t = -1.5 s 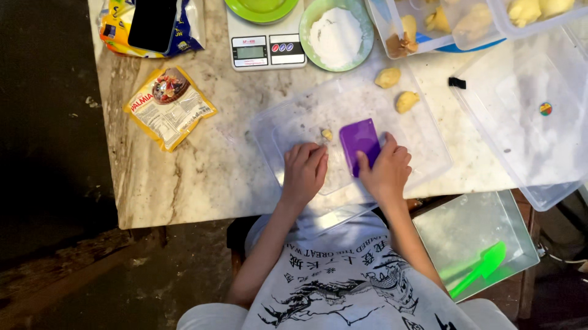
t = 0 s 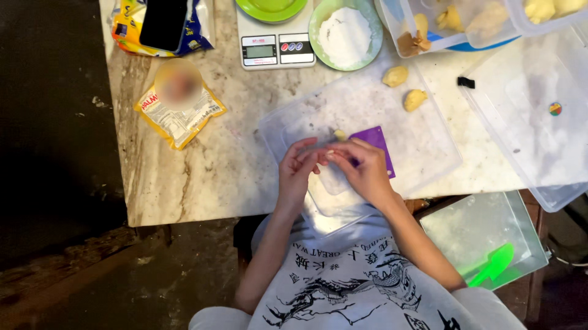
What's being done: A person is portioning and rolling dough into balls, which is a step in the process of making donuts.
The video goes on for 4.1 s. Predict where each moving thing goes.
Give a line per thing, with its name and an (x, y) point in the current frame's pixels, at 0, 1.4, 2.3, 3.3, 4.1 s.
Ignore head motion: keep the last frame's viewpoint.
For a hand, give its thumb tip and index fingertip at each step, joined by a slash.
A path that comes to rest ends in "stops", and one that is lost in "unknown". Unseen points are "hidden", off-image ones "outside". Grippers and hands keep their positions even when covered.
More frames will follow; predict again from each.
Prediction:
yellow dough ball: hidden (280, 75) (344, 127) (348, 153) (372, 146)
left hand: (314, 153)/(311, 137) (277, 75)/(275, 67) (342, 133)/(325, 119) (344, 159)/(349, 128) (369, 147)/(363, 129)
right hand: (326, 156)/(326, 143) (282, 81)/(282, 40) (361, 131)/(357, 113) (355, 150)/(353, 134) (369, 152)/(375, 131)

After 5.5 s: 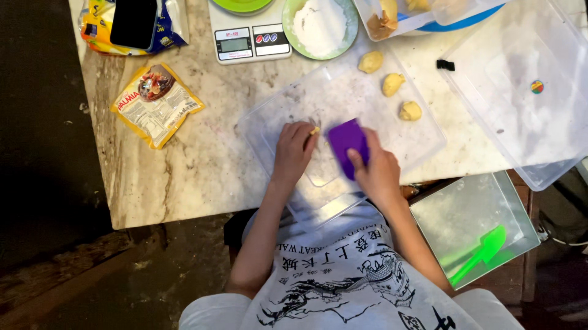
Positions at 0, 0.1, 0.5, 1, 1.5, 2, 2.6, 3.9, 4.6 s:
purple dough scraper: (348, 147) (341, 152) (371, 135) (327, 141) (313, 135) (372, 152) (349, 123) (363, 148) (344, 158)
small scrap of yellow dough: (314, 131) (313, 130) (311, 131) (313, 133) (310, 130) (308, 133) (329, 121) (328, 123) (314, 137)
left hand: (317, 137)/(315, 127) (315, 135)/(315, 126) (311, 134)/(314, 127) (312, 136)/(313, 132) (311, 138)/(312, 131) (309, 138)/(310, 127) (324, 130)/(330, 104) (327, 125)/(328, 121) (312, 145)/(314, 129)
right hand: (350, 153)/(359, 133) (346, 158)/(349, 137) (374, 132)/(386, 109) (337, 144)/(349, 113) (326, 145)/(332, 117) (377, 150)/(390, 122) (357, 127)/(358, 97) (369, 151)/(379, 123) (350, 160)/(358, 131)

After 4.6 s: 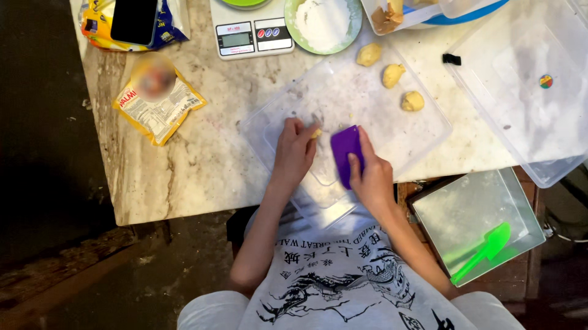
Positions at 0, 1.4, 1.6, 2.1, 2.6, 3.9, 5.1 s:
purple dough scraper: (347, 156) (335, 144) (331, 142) (343, 159) (359, 163) (367, 173) (366, 102)
small scrap of yellow dough: (316, 134) (317, 134) (316, 134) (309, 129) (316, 145) (307, 137) (352, 97)
left hand: (315, 142)/(317, 125) (320, 137)/(320, 132) (319, 137)/(319, 132) (308, 132)/(311, 121) (312, 149)/(315, 141) (307, 138)/(309, 133) (353, 99)/(353, 96)
right hand: (353, 156)/(361, 128) (341, 145)/(350, 118) (337, 142)/(343, 116) (349, 160)/(358, 133) (364, 164)/(374, 135) (368, 169)/(369, 145) (371, 106)/(379, 76)

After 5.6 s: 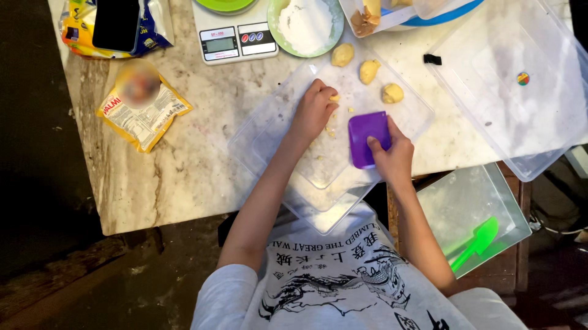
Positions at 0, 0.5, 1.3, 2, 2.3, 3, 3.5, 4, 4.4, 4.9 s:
purple dough scraper: (369, 139) (359, 110) (366, 141) (385, 139) (374, 137) (405, 134) (373, 127) (380, 148) (370, 150) (388, 146)
small scrap of yellow dough: (334, 98) (333, 99) (331, 102) (351, 110) (341, 109) (317, 107) hidden hidden hidden hidden
left hand: (336, 103)/(334, 95) (335, 104)/(333, 97) (329, 107)/(330, 100) (359, 127)/(355, 127) (359, 127)/(353, 128) (317, 114)/(317, 107) (319, 119)/(318, 112) (358, 138)/(354, 137) (357, 137)/(348, 141) (331, 130)/(329, 124)
right hand: (372, 139)/(388, 115) (366, 112)/(375, 82) (371, 141)/(383, 113) (389, 140)/(408, 114) (377, 139)/(396, 113) (412, 131)/(429, 113) (383, 126)/(394, 101) (386, 146)/(398, 123) (375, 149)/(386, 126) (394, 143)/(408, 122)

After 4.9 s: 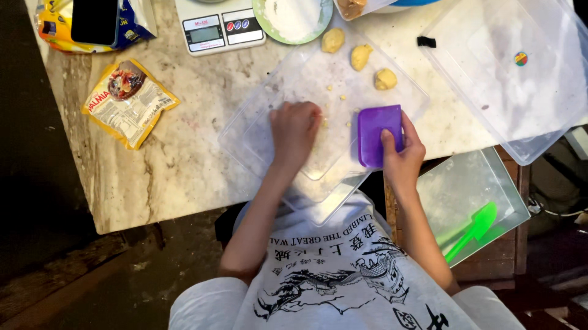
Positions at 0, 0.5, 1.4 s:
purple dough scraper: (379, 136) (351, 138) (360, 151)
left hand: (321, 121)/(318, 115) (301, 121)/(299, 120) (342, 142)/(339, 142)
right hand: (385, 133)/(399, 110) (358, 137)/(367, 110) (365, 149)/(375, 127)

